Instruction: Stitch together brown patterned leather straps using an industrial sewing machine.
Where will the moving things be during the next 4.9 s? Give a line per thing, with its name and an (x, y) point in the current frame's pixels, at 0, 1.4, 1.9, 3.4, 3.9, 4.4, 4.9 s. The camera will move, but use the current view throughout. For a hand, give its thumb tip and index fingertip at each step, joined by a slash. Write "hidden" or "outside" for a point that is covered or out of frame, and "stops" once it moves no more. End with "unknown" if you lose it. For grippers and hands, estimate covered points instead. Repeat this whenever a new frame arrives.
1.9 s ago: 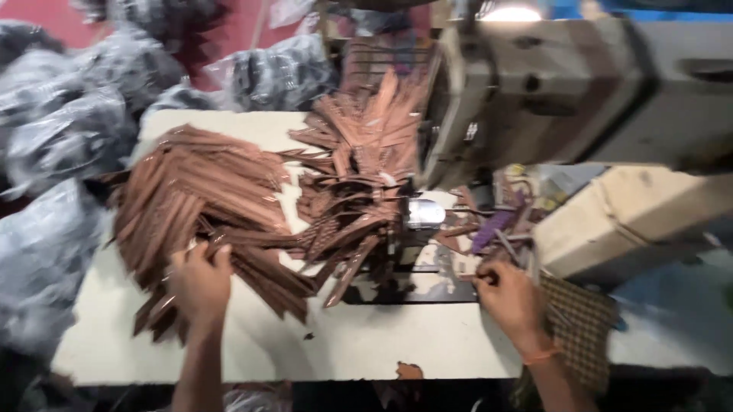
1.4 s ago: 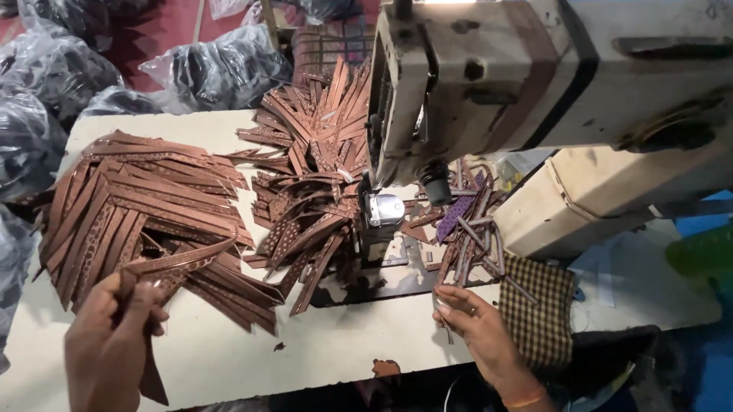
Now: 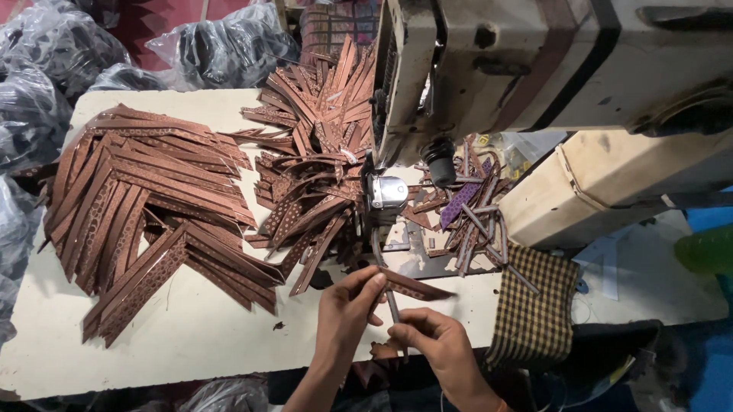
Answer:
brown patterned V-shaped leather strap: (380, 278) (417, 317) (416, 317) (388, 224) (363, 203) (362, 205) (351, 205)
thin gray-brown strip: (391, 300) (412, 289) (410, 288) (396, 203) (372, 197) hidden hidden
left hand: (382, 281)/(385, 272) (410, 327)/(411, 304) (409, 326)/(408, 307) (392, 225)/(372, 215) (377, 207)/(365, 201) (371, 208)/(362, 205) (361, 208)/(369, 197)
right hand: (399, 332)/(393, 318) (411, 291)/(408, 280) (410, 290)/(414, 263) (397, 266)/(393, 211) (378, 229)/(374, 193) (376, 230)/(372, 197) (377, 207)/(372, 204)

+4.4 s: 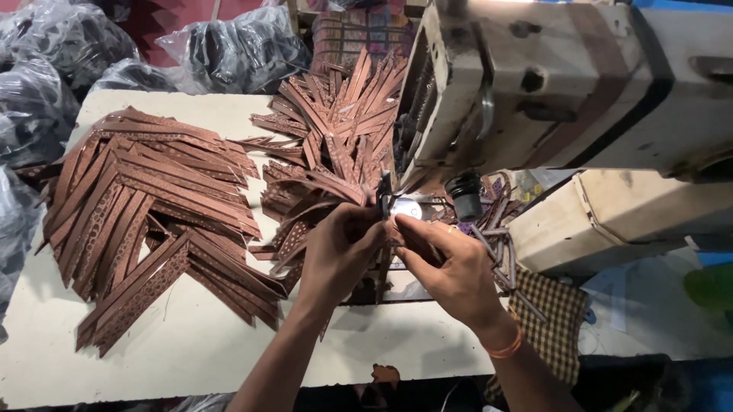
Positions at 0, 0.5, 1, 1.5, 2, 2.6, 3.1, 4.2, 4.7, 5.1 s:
brown patterned V-shaped leather strap: (392, 231) (385, 231) (390, 228) (397, 227) (398, 223) (399, 215) (398, 219) (372, 220) (374, 196) (347, 174)
left hand: (391, 228)/(379, 222) (383, 229)/(389, 216) (397, 232)/(384, 214) (401, 235)/(388, 201) (379, 218)/(375, 214) (372, 219)/(378, 221) (402, 256)/(409, 230) (377, 234)/(380, 213) (387, 204)/(392, 206) (351, 176)/(349, 181)
right hand: (397, 252)/(395, 218) (401, 229)/(398, 227) (402, 243)/(400, 241) (411, 237)/(400, 225) (411, 257)/(403, 235) (408, 251)/(400, 231) (432, 254)/(411, 220) unknown

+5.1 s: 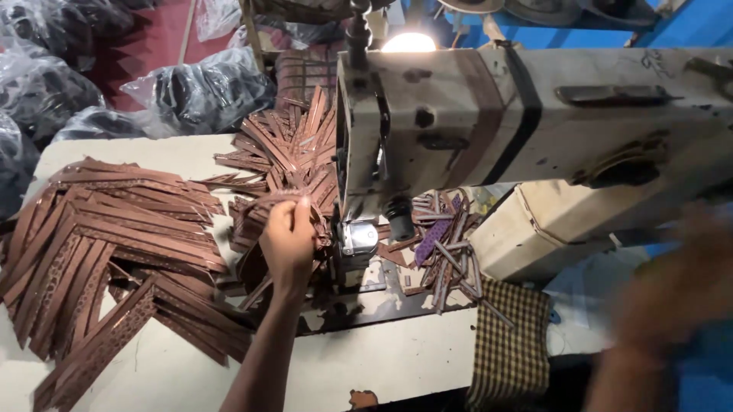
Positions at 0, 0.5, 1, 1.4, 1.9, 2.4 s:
brown patterned V-shaped leather strap: (298, 203) (291, 231) stops
brown patterned V-shaped leather strap: (151, 286) (151, 286) (151, 286) (142, 295) (133, 296) (370, 338)
thin gray-brown strip: hidden (442, 250) (365, 339) (353, 344) (375, 330) (366, 314)
left hand: (304, 205)/(304, 209) (365, 327)/(371, 325) (353, 327)/(359, 321) (166, 296)/(165, 284) (143, 319)/(137, 286) (364, 332)/(360, 311)
right hand: (660, 246)/(654, 245) (440, 261)/(441, 256) (379, 352)/(372, 338) (360, 356)/(351, 350) (375, 339)/(369, 334) (375, 341)/(363, 330)

